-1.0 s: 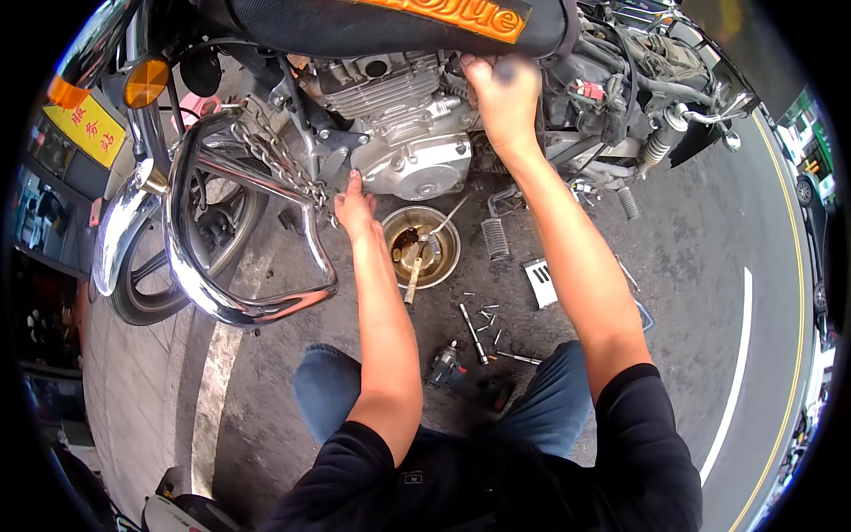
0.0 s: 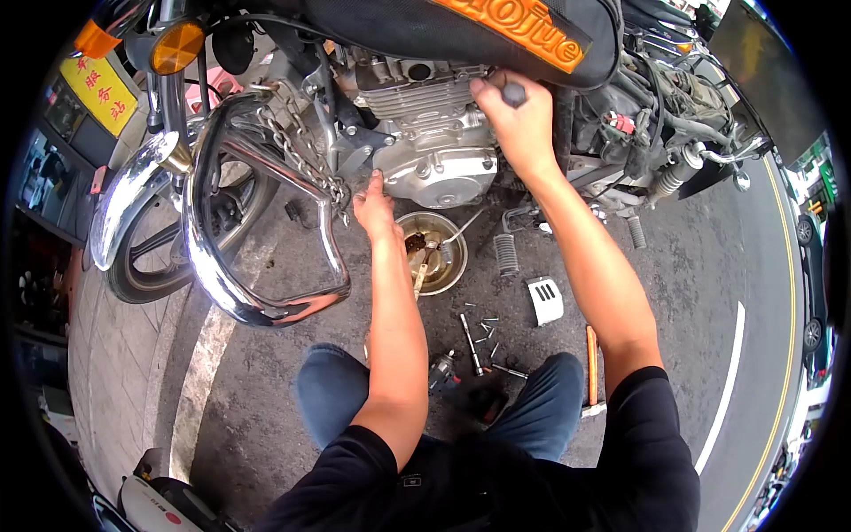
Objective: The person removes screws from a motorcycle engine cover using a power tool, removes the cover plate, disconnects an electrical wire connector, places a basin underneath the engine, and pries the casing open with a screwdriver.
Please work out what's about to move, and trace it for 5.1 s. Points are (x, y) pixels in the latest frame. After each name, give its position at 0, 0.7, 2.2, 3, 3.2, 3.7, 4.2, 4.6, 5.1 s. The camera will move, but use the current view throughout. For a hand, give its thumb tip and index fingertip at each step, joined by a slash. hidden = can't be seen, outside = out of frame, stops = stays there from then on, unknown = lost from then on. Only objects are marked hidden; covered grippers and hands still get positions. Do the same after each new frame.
long screwdriver with dark handle: (505, 101) (524, 123) (510, 122) (416, 127) (424, 118) (451, 108) (447, 112) (450, 110) (441, 106)
right hand: (477, 89)/(485, 101) (495, 103)/(508, 124) (484, 100)/(506, 124) (420, 73)/(435, 100) (437, 60)/(442, 76) (471, 53)/(468, 70) (466, 56)/(466, 70) (470, 56)/(469, 72) (452, 52)/(456, 66)

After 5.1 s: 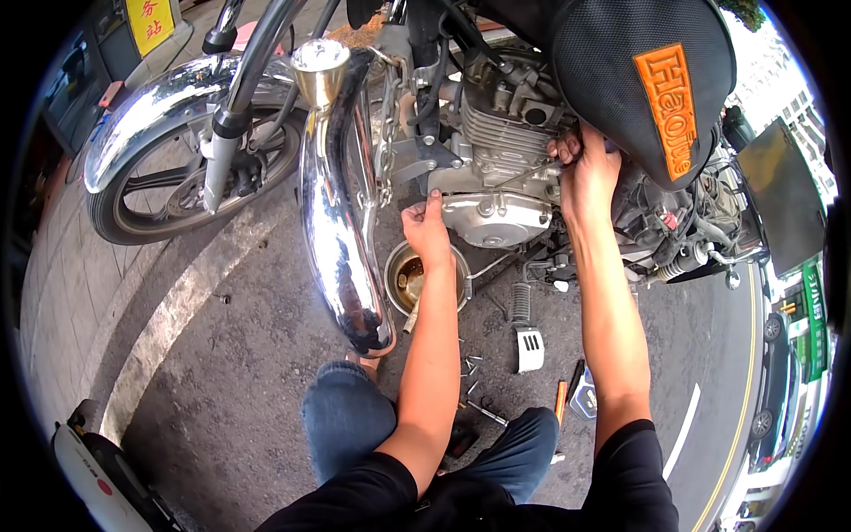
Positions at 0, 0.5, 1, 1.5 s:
right hand: (586, 117)/(583, 131) (558, 102)/(560, 114) (565, 107)/(562, 121) (581, 115)/(579, 137)

